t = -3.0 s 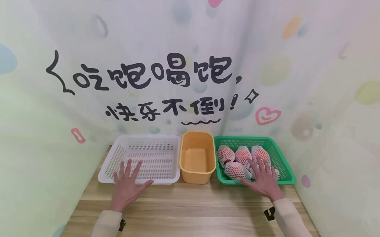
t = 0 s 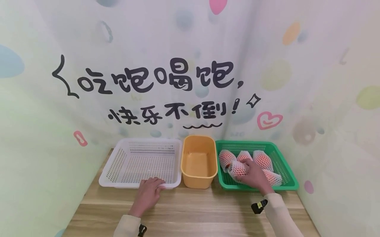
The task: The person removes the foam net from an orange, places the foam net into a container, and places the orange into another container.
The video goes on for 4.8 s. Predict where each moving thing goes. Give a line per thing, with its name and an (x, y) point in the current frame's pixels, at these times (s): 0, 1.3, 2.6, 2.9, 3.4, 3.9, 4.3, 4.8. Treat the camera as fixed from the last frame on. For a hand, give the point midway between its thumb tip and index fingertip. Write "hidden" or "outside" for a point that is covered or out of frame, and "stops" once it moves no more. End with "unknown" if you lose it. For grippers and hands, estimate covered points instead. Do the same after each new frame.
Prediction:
orange: (239, 170) (221, 175) (198, 199) (197, 205) (198, 211) stops
white foam net: (238, 170) (221, 176) (199, 200) (198, 205) (198, 211) stops
left hand: (165, 184) (165, 184) (187, 195) (191, 199) (194, 207) stops
right hand: (236, 169) (221, 173) (201, 198) (199, 203) (197, 207) stops

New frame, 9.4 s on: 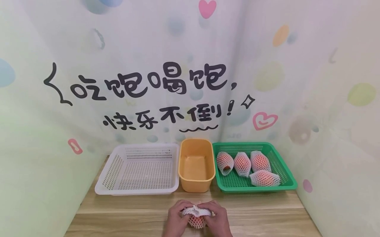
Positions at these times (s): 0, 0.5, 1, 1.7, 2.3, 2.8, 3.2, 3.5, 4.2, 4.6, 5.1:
orange: (197, 219) (196, 216) (195, 215) (196, 215) (196, 214) (196, 214) (196, 215) (196, 214) (192, 211) (184, 201) (164, 184)
white foam net: (197, 215) (197, 213) (198, 210) (201, 198) (204, 171) (195, 167) (193, 170) (195, 172) stops
left hand: (193, 209) (197, 214) (197, 212) (196, 214) (197, 214) (197, 214) (197, 214) (197, 214) (193, 209) (184, 200) (164, 183)
right hand: (199, 208) (201, 207) (203, 204) (205, 194) (205, 166) (197, 164) (194, 168) (194, 165) (197, 167) (195, 172) (185, 184)

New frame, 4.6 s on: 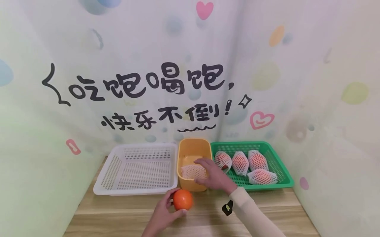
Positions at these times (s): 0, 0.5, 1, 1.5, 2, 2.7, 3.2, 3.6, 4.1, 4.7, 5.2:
orange: (183, 200) (163, 184) (156, 171) (155, 162) (159, 155) (164, 160) stops
left hand: (183, 199) (163, 182) (156, 170) (155, 160) (160, 154) (165, 161) (166, 160) (166, 159) (166, 156) (165, 156) (168, 167)
right hand: (194, 171) (183, 183) (170, 192) (168, 191) (167, 189) (168, 189) (168, 189) (168, 189) (168, 189) (165, 192) (170, 189)

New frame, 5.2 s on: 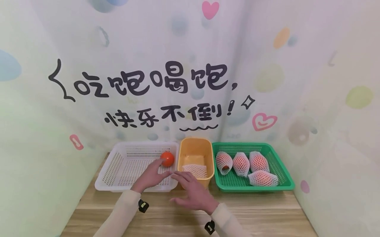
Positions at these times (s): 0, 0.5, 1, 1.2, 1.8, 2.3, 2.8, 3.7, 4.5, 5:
left hand: (169, 166) (176, 182) stops
right hand: (170, 187) (192, 170) (212, 154) (217, 151) (222, 152) (219, 163) (220, 162) (225, 156) (225, 156) (223, 163)

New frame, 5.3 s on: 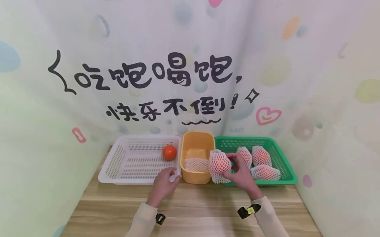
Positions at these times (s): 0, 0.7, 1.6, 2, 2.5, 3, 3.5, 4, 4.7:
orange: (220, 165) (203, 182) (194, 199) (194, 200) (194, 201) (194, 203) stops
white foam net: (220, 166) (203, 184) (194, 200) stops
left hand: (178, 173) (193, 179) (193, 196) (194, 197) (194, 198) (193, 197) (194, 198) (193, 196) (194, 199)
right hand: (222, 164) (204, 180) (195, 197) (195, 198) (195, 198) (196, 196) (199, 195) (198, 195) (197, 198)

